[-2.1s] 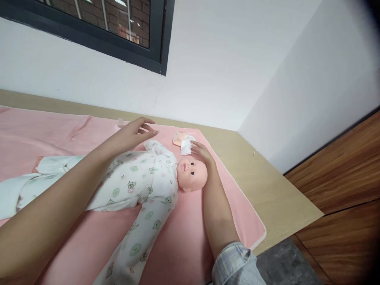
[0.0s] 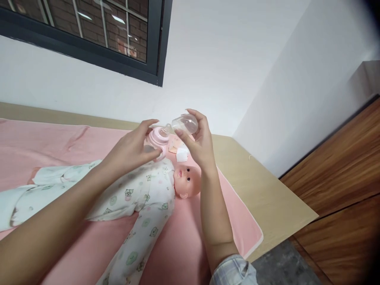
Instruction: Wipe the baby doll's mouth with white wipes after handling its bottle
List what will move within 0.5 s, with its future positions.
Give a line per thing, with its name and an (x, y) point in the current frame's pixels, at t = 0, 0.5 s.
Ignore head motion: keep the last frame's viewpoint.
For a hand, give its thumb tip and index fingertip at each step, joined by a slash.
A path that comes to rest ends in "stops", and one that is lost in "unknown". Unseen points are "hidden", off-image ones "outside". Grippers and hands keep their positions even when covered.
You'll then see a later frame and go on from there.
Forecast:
baby bottle with pink handles: (157, 141) (155, 148)
clear plastic bottle cap: (186, 124) (168, 131)
right hand: (178, 130)/(187, 109) (156, 142)/(165, 112)

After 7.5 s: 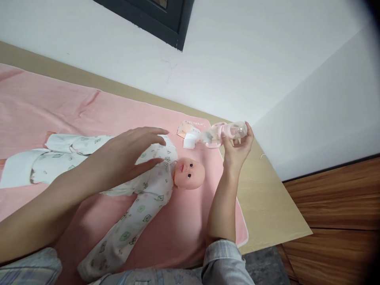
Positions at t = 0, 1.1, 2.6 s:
baby bottle with pink handles: (218, 134) (122, 113) (110, 121)
clear plastic bottle cap: (239, 130) (222, 136) (208, 150)
left hand: (159, 154)/(165, 145) (122, 119)/(120, 96) (105, 131)/(88, 99)
right hand: (224, 134)/(247, 121) (212, 138)/(226, 130) (201, 150)/(214, 145)

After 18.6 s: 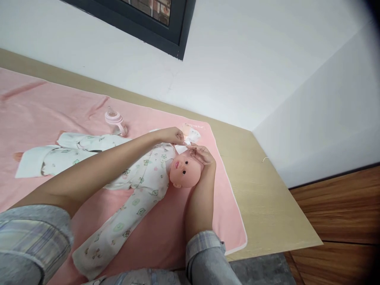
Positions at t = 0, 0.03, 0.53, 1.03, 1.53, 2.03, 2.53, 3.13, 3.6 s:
folded white wipe: (181, 148) (181, 148) (173, 141) (166, 147) (166, 156) (169, 160) (168, 161) (169, 156) (171, 154)
left hand: (188, 148)/(181, 143) (188, 147)/(181, 143) (175, 139)/(175, 134) (169, 153)/(175, 148) (170, 160)/(173, 162) (173, 164)/(174, 165) (171, 165)/(172, 167) (172, 159)/(172, 158) (173, 157)/(175, 153)
right hand: (196, 149)/(188, 148) (196, 149)/(188, 148) (196, 145)/(188, 143) (189, 142)/(184, 142) (188, 142)/(183, 141) (186, 143)/(183, 141) stops

